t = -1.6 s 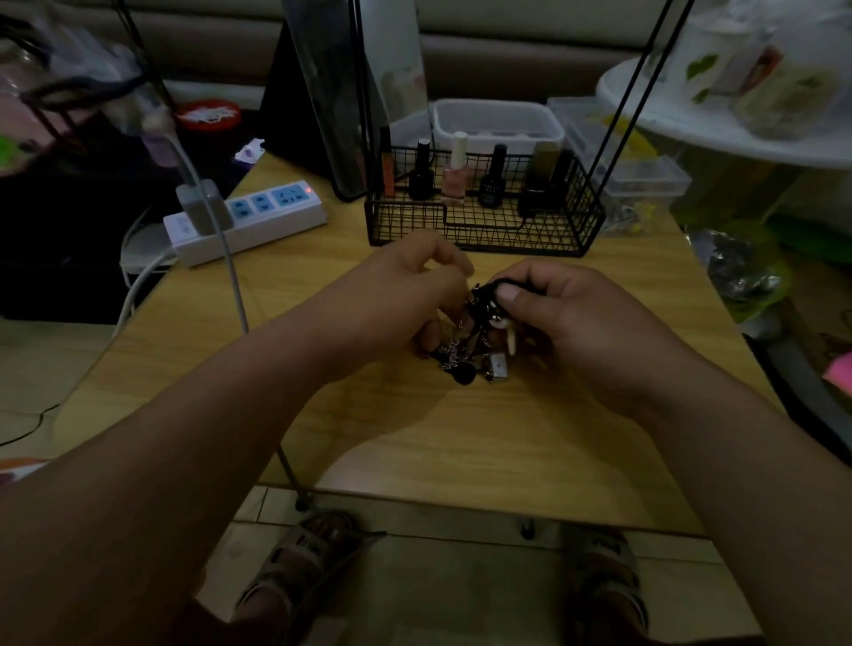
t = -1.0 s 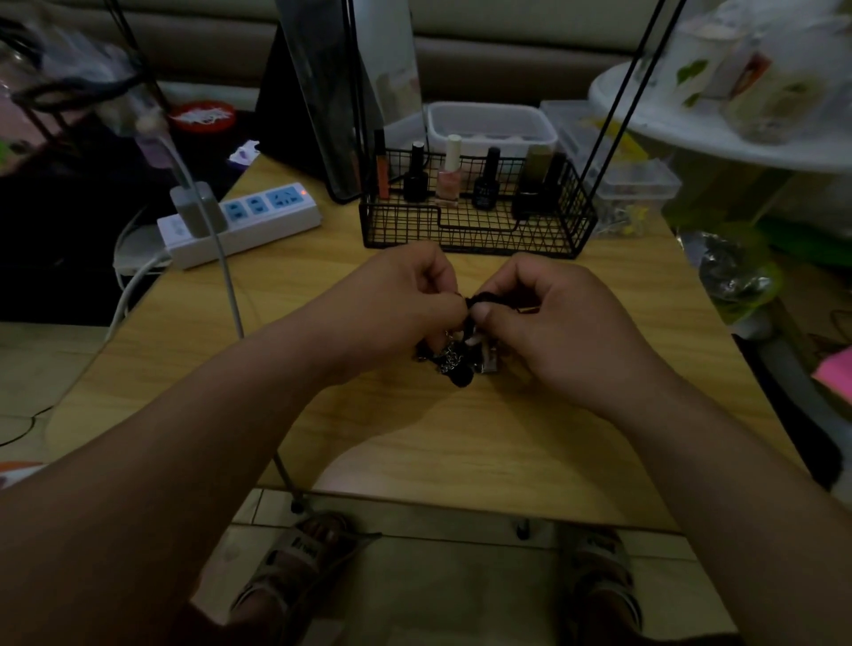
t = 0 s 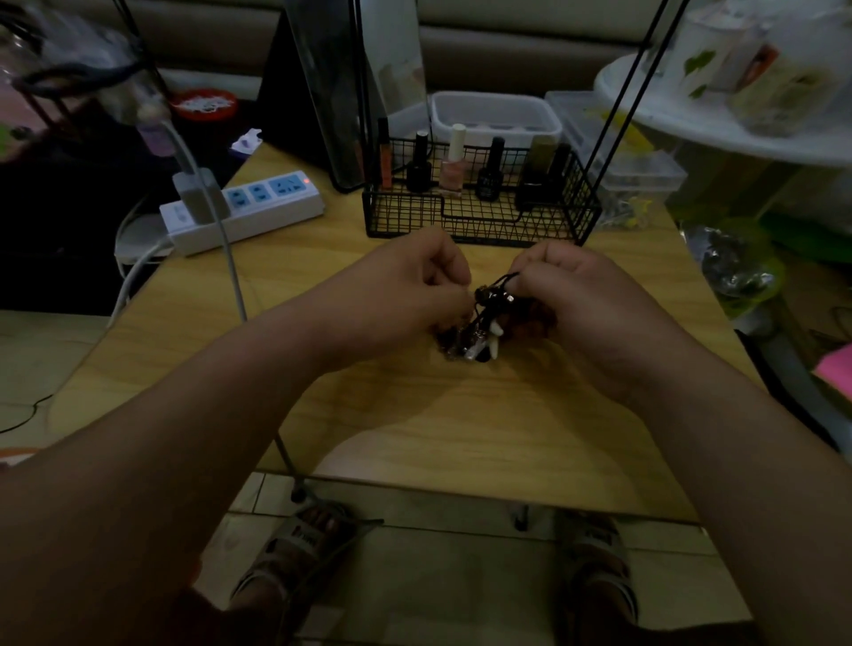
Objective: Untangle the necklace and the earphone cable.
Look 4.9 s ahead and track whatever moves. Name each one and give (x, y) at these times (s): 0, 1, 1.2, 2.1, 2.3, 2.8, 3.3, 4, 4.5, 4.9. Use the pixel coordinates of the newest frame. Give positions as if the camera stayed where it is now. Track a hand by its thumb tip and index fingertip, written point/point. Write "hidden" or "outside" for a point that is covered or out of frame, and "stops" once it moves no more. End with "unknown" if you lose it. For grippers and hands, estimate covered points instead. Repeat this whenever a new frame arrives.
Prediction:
tangled bunch of necklaces with black cords, silver chain and starfish pendant: (483, 324) (485, 336) (483, 337) (470, 314) (471, 313) (472, 309) (463, 318) (489, 315) (482, 329) (476, 342)
left hand: (471, 298)/(467, 288) (488, 306)/(488, 305) (486, 316)/(483, 317) (462, 287)/(458, 279) (456, 288)/(452, 282) (466, 267)/(466, 282) (451, 235)/(459, 283) (455, 245)/(459, 260) (467, 244)/(461, 248) (452, 239)/(453, 269)
right hand: (508, 283)/(504, 285) (494, 266)/(485, 266) (497, 260)/(485, 261) (509, 268)/(498, 279) (522, 255)/(502, 254) (509, 268)/(472, 279) (488, 288)/(487, 297) (534, 257)/(514, 262) (502, 276)/(493, 274) (488, 256)/(465, 268)

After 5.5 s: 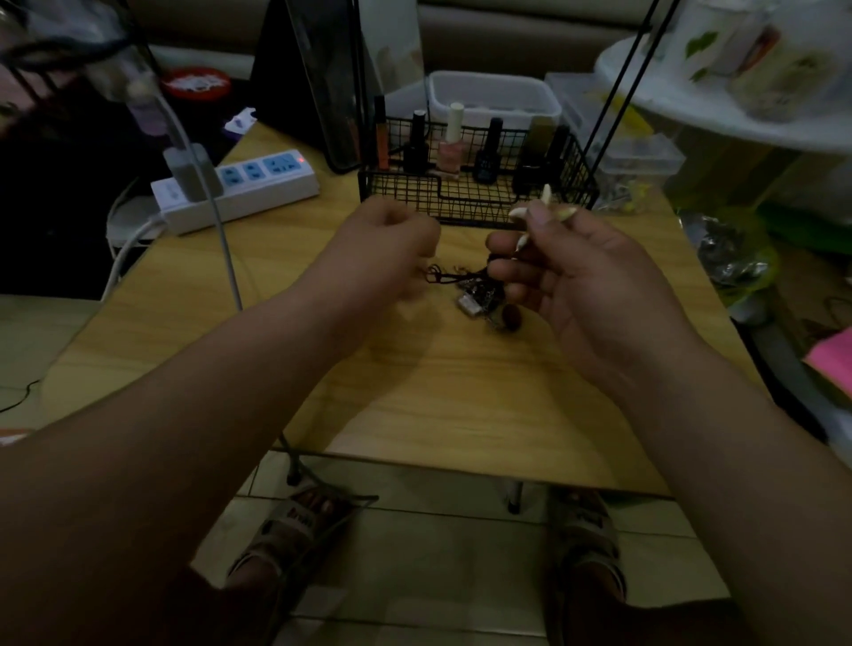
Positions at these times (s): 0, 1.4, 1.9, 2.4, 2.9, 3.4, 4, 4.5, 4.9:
tangled bunch of necklaces with black cords, silver chain and starfish pendant: (485, 290) (476, 300) (473, 279) (469, 276) (464, 275) (439, 265) (460, 304) (492, 263) (502, 256)
left hand: (433, 237)/(432, 226) (471, 247)/(458, 247) (481, 246)/(475, 254) (455, 231)/(454, 248) (460, 239)/(444, 264) (447, 213)/(422, 247) (471, 222)/(454, 235) (476, 281)/(476, 282) (456, 236)/(481, 278)
right hand: (533, 212)/(512, 217) (501, 265)/(501, 258) (546, 228)/(551, 224) (536, 252)/(532, 244) (547, 244)/(543, 247) (569, 274)/(558, 262) (443, 334)/(449, 290) (512, 266)/(497, 261) (562, 230)/(556, 247)

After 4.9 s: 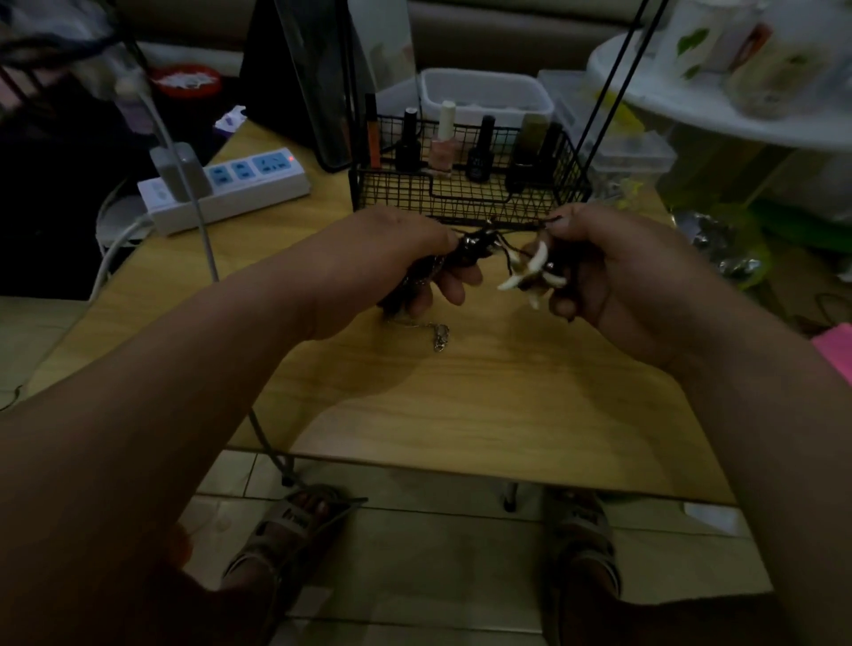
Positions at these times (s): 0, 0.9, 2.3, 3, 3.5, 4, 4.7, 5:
tangled bunch of necklaces with black cords, silver chain and starfish pendant: (493, 256) (542, 232) (504, 297) (504, 297) (500, 310) (496, 308) (504, 306) (510, 283)
left hand: (446, 236)/(472, 278) (457, 291)/(476, 239) (465, 274)/(481, 245) (449, 242)/(443, 258) (478, 276)/(495, 284) (465, 260)/(478, 267) (437, 244)/(430, 257) (461, 308)/(456, 292)
right hand: (553, 229)/(547, 246) (600, 170)/(598, 188) (499, 249)/(494, 262) (513, 248)/(498, 269) (508, 228)/(492, 238) (507, 241)/(499, 234) (505, 245)/(506, 265) (533, 229)/(528, 230)

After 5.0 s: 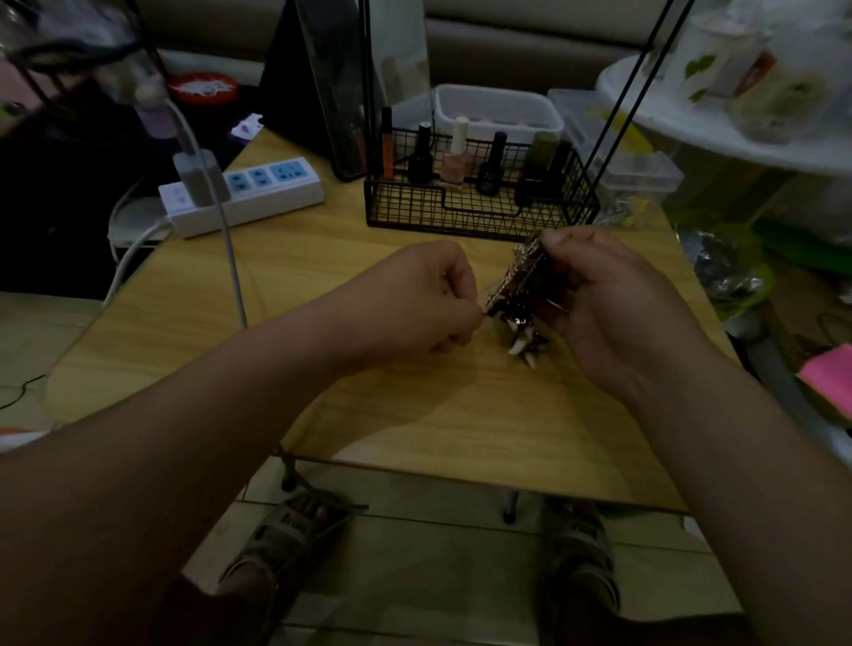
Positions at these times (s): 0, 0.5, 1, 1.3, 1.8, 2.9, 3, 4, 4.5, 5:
tangled bunch of necklaces with black cords, silver chain and starfish pendant: (520, 296) (497, 314) (494, 325) (498, 316) (509, 324) (516, 342) (515, 343) (512, 341) (488, 328) (515, 333)
left hand: (471, 318)/(468, 303) (481, 269)/(483, 269) (479, 293)/(494, 289) (469, 259)/(465, 265) (467, 255)/(466, 267) (449, 215)/(462, 223) (468, 270)/(483, 266) (483, 260)/(504, 254) (493, 239)/(509, 235) (442, 210)/(474, 212)
right hand: (544, 244)/(539, 244) (514, 261)/(510, 271) (534, 259)/(519, 233) (523, 250)/(512, 240) (509, 300)/(499, 266) (509, 320)/(496, 304) (507, 319)/(499, 310) (505, 322)/(485, 326) (461, 306)/(491, 285) (538, 296)/(536, 323)

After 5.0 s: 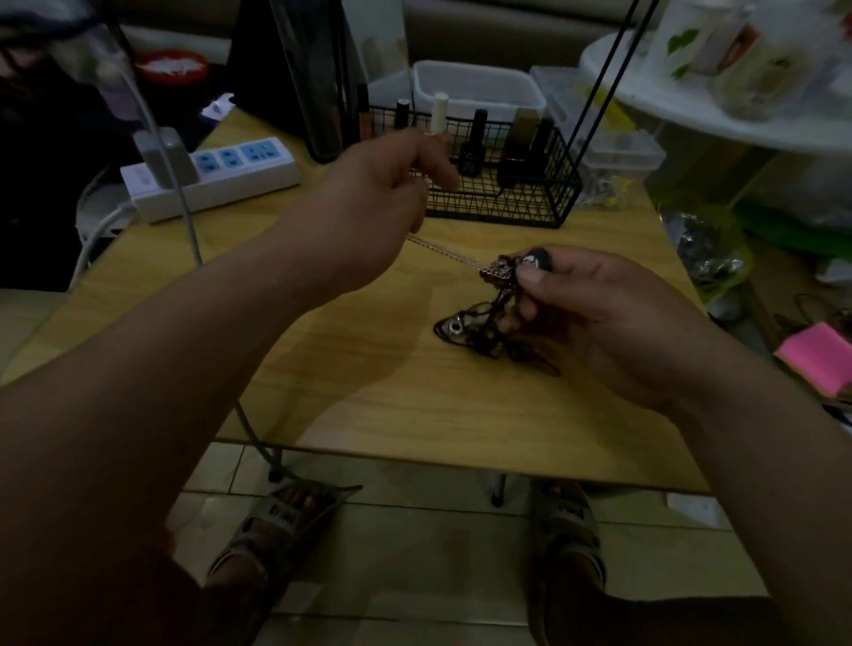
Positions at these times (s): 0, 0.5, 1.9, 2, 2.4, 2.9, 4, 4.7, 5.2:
tangled bunch of necklaces with black cords, silver chain and starfish pendant: (495, 314) (523, 307) (539, 313) (539, 317) (540, 324) (542, 333) (536, 325) (528, 332) (499, 335)
left hand: (419, 188)/(452, 190) (484, 235)/(492, 266) (471, 221)/(459, 230) (481, 258)/(462, 269) (459, 225)/(438, 247) (424, 237)/(412, 247) (493, 326)/(488, 306) (462, 284)/(478, 281) (462, 300)/(461, 303)
right hand: (519, 276)/(517, 303) (548, 220)/(512, 227) (582, 209)/(581, 223) (582, 204)/(578, 219) (580, 241)/(560, 265) (569, 245)/(553, 261) (570, 225)/(561, 236) (548, 270)/(548, 290) (482, 325)/(484, 296)

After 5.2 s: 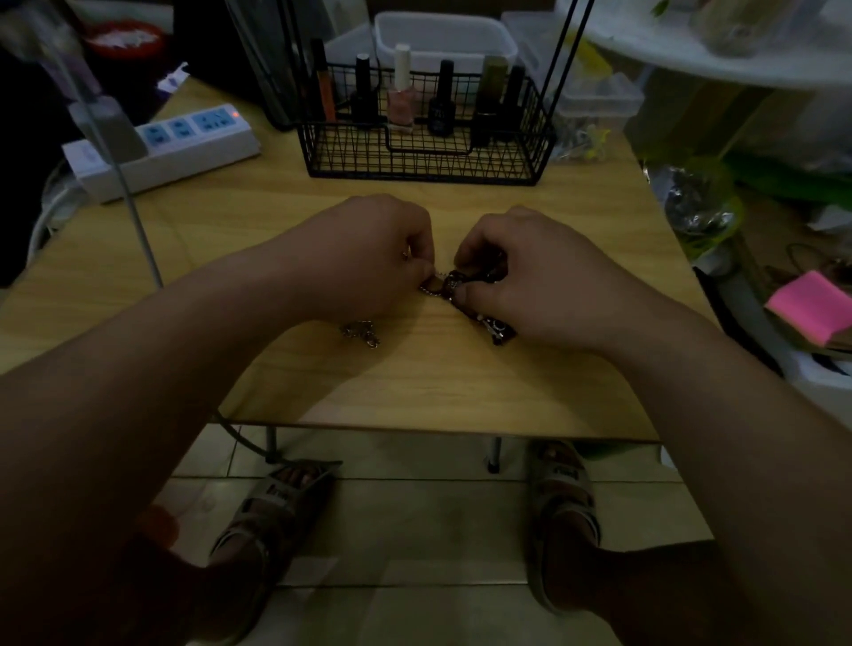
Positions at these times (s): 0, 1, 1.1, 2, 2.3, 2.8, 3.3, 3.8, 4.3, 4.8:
tangled bunch of necklaces with black cords, silver chain and starfish pendant: (473, 298) (476, 291) (470, 290) (498, 283) (501, 292) (503, 296) (495, 295) (491, 300) (501, 315) (494, 310)
left hand: (433, 264)/(431, 267) (420, 207)/(408, 223) (422, 224)/(420, 226) (440, 261)/(427, 256) (446, 260)/(435, 246) (453, 258)/(436, 250) (426, 216)/(419, 236) (452, 243)/(454, 253) (428, 224)/(441, 241) (407, 214)/(415, 235)
right hand: (454, 289)/(456, 259) (482, 255)/(472, 228) (478, 251)/(469, 226) (493, 222)/(480, 215) (490, 221)/(466, 219) (466, 216)/(471, 225) (493, 205)/(499, 203) (483, 210)/(481, 212) (460, 271)/(461, 250) (469, 251)/(465, 256)

